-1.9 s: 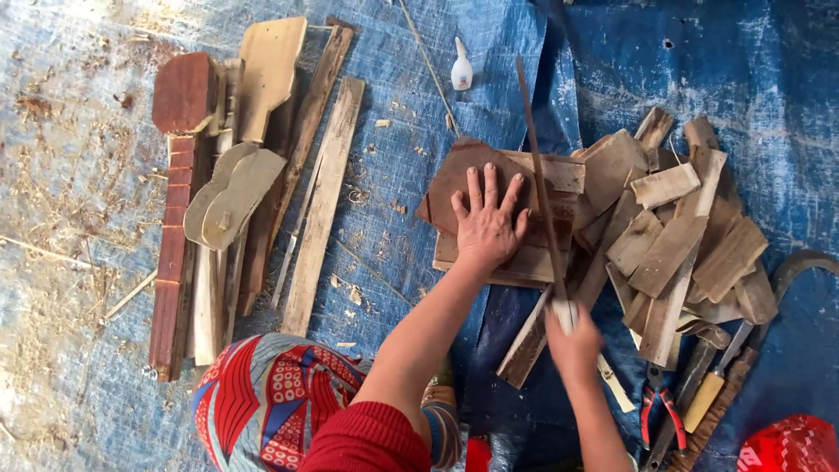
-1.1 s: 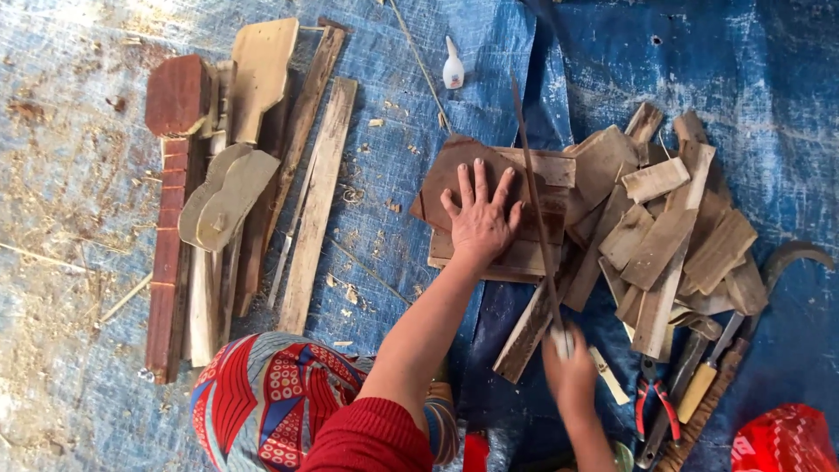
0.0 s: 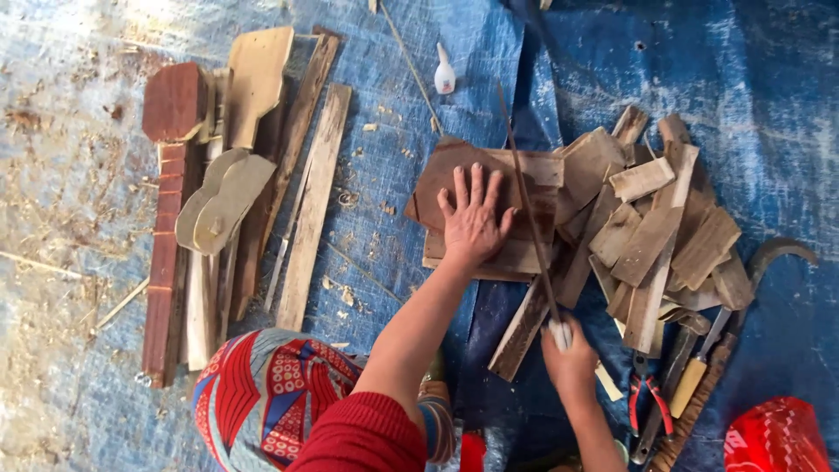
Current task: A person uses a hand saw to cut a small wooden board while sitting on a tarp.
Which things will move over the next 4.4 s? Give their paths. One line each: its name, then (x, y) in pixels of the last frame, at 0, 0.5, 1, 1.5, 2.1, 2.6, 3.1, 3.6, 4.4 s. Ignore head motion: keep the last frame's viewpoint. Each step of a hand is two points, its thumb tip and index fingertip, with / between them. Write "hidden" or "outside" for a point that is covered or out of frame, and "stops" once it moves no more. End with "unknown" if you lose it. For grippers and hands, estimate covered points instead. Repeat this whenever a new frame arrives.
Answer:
hand saw with white handle: (534, 233) (541, 261) (537, 250) (526, 202) (543, 289) (536, 246) (528, 193) (533, 226) (526, 192)
right hand: (545, 334)/(563, 317) (555, 363)/(572, 345) (544, 354)/(564, 339) (530, 301)/(547, 291) (547, 403)/(571, 389) (538, 355)/(556, 337) (533, 292)/(550, 279) (540, 330)/(553, 318) (532, 288)/(548, 276)

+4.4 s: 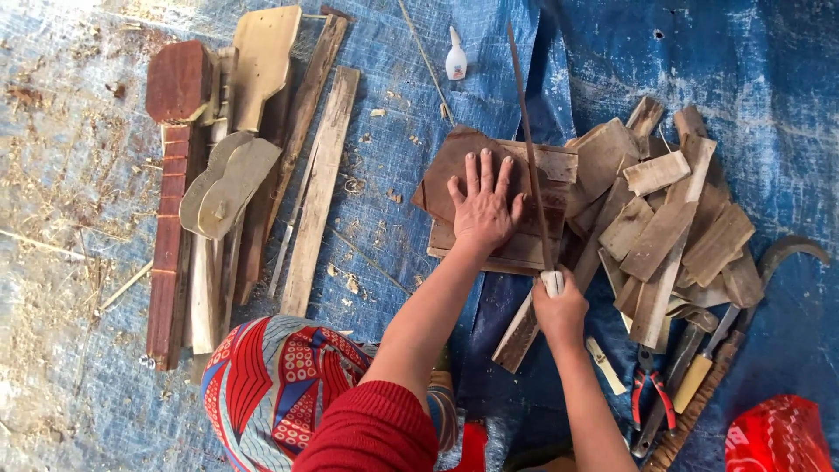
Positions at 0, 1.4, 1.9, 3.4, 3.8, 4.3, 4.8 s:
hand saw with white handle: (535, 181) (535, 185) (539, 189) (541, 260) (528, 267) (520, 183) (528, 239)
dark brown polygonal wooden board: (471, 182) (470, 181) (472, 174) (486, 198) (465, 189) stops
left hand: (520, 196)/(506, 160) (519, 195)/(504, 158) (522, 191)/(507, 153) (504, 171)/(499, 173) (513, 204)/(496, 171) (512, 203)/(495, 166) (514, 196)/(497, 159)
right hand: (537, 278)/(554, 268) (542, 290)/(556, 283) (537, 290)/(556, 281) (537, 367)/(555, 353) (524, 386)/(543, 359) (519, 284)/(539, 273) (524, 332)/(546, 320)

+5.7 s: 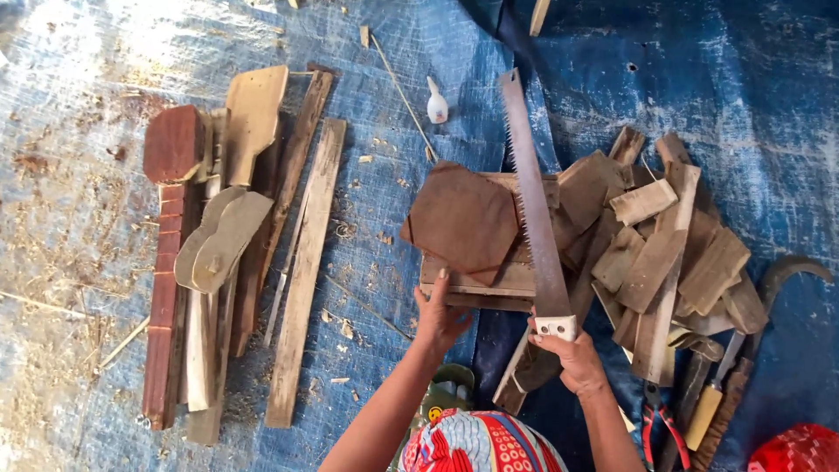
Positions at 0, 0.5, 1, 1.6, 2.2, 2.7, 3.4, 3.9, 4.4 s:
hand saw with white handle: (537, 226) (542, 186) (531, 202) (590, 167) (580, 172) (555, 181) (626, 215) (649, 221) (553, 210)
dark brown polygonal wooden board: (461, 220) (461, 220) (466, 180) (473, 182) (475, 186) (458, 189) (470, 190) (468, 187) (476, 187)
small slatted wooden stool: (493, 249) (501, 200) (499, 214) (499, 204) (496, 200) (482, 203) (491, 201) (478, 211) (478, 211)
long pale scrap wood slat: (667, 275) (667, 275) (667, 275) (667, 275) (667, 275) (667, 275) (667, 275) (691, 266) (685, 270)
left hand: (442, 279)/(422, 283) (455, 227)/(407, 238) (504, 189)/(487, 161) (455, 204)/(436, 196) (455, 221)/(438, 202) (439, 228)/(423, 202) (439, 228)/(430, 206) (439, 211)/(407, 186) (451, 180)/(418, 151)
right hand: (539, 341)/(539, 312) (539, 290)/(546, 276) (534, 296)/(550, 291) (553, 271)/(564, 272) (556, 254)/(570, 253) (530, 262)/(541, 258) (614, 307)/(636, 289) (621, 306)/(648, 294) (544, 305)/(547, 304)

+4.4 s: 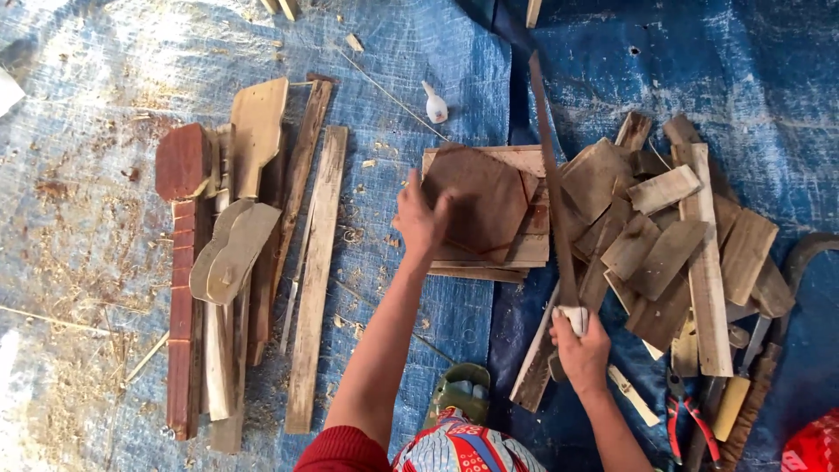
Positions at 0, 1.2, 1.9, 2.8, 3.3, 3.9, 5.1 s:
hand saw with white handle: (557, 216) (542, 239) (531, 209) (532, 234) (522, 197) (530, 226) (542, 250)
dark brown polygonal wooden board: (476, 201) (465, 210) (464, 213) (463, 216) (465, 208) stops
left hand: (450, 195)/(414, 170) (509, 220)/(491, 189) (510, 227)/(495, 193) (507, 225)/(492, 192) (510, 223)/(495, 187) (510, 225)/(493, 190) (514, 228)/(499, 191)
right hand: (558, 315)/(561, 313) (553, 343)/(568, 336) (542, 305)/(557, 295) (541, 334)/(555, 336) (532, 291)/(555, 279) (536, 323)/(548, 328) (554, 354)/(568, 353)

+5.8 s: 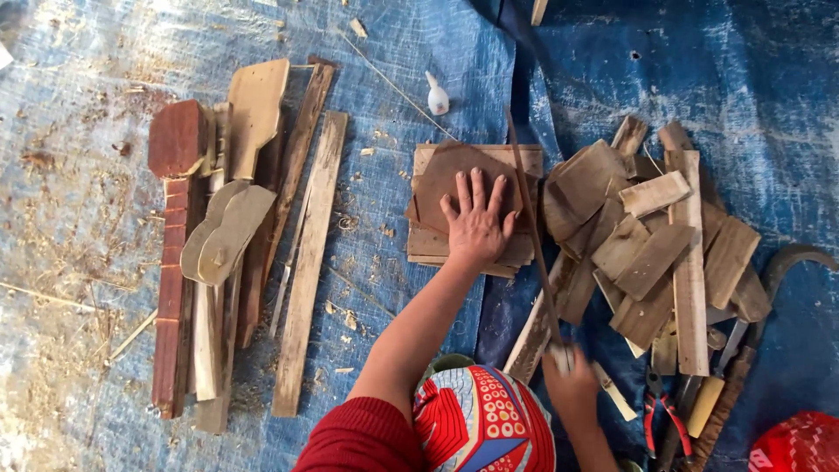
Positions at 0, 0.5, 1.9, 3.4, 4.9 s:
hand saw with white handle: (537, 256) (541, 270) (548, 285) (531, 203) (547, 204)
dark brown polygonal wooden board: (464, 193) (464, 195) (472, 197) (469, 197) (492, 208)
right hand: (546, 357)/(564, 349) (543, 373)/(561, 361) (545, 396)/(562, 383) (542, 303)/(565, 290) (541, 311)/(560, 313)

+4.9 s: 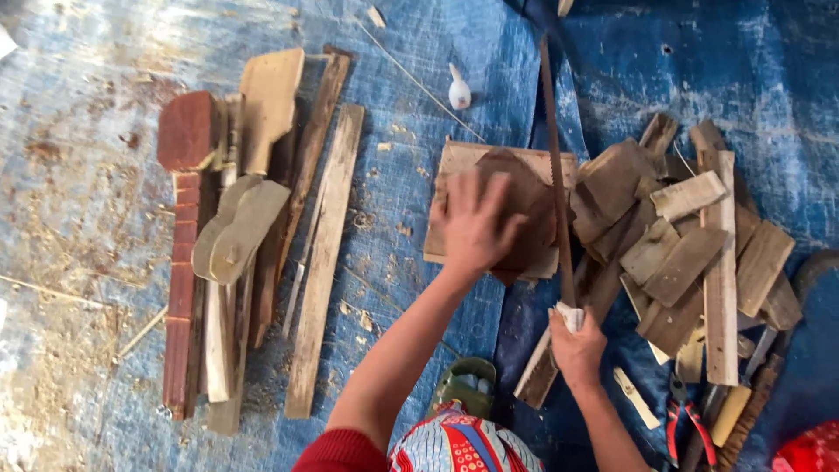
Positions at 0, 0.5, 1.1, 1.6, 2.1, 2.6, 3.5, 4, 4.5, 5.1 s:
hand saw with white handle: (558, 203) (568, 223) (564, 235) (557, 257) (557, 251) (553, 233) (556, 258) (558, 275) (550, 233) (550, 207)
dark brown polygonal wooden board: (505, 210) (499, 200) (505, 221) (494, 216) (493, 215) (493, 220) (492, 218) stops
left hand: (522, 219)/(505, 175) (521, 209)/(509, 176) (503, 208)/(492, 175) (532, 219)/(512, 184) stops
right hand: (549, 313)/(569, 316) (551, 335)/(565, 334) (555, 344)/(574, 332) (543, 381)/(570, 356) (552, 370)/(576, 354) (549, 344)/(566, 336) (555, 372)/(577, 356) (557, 390)/(575, 377) (544, 338)/(570, 328) (542, 299)/(550, 297)

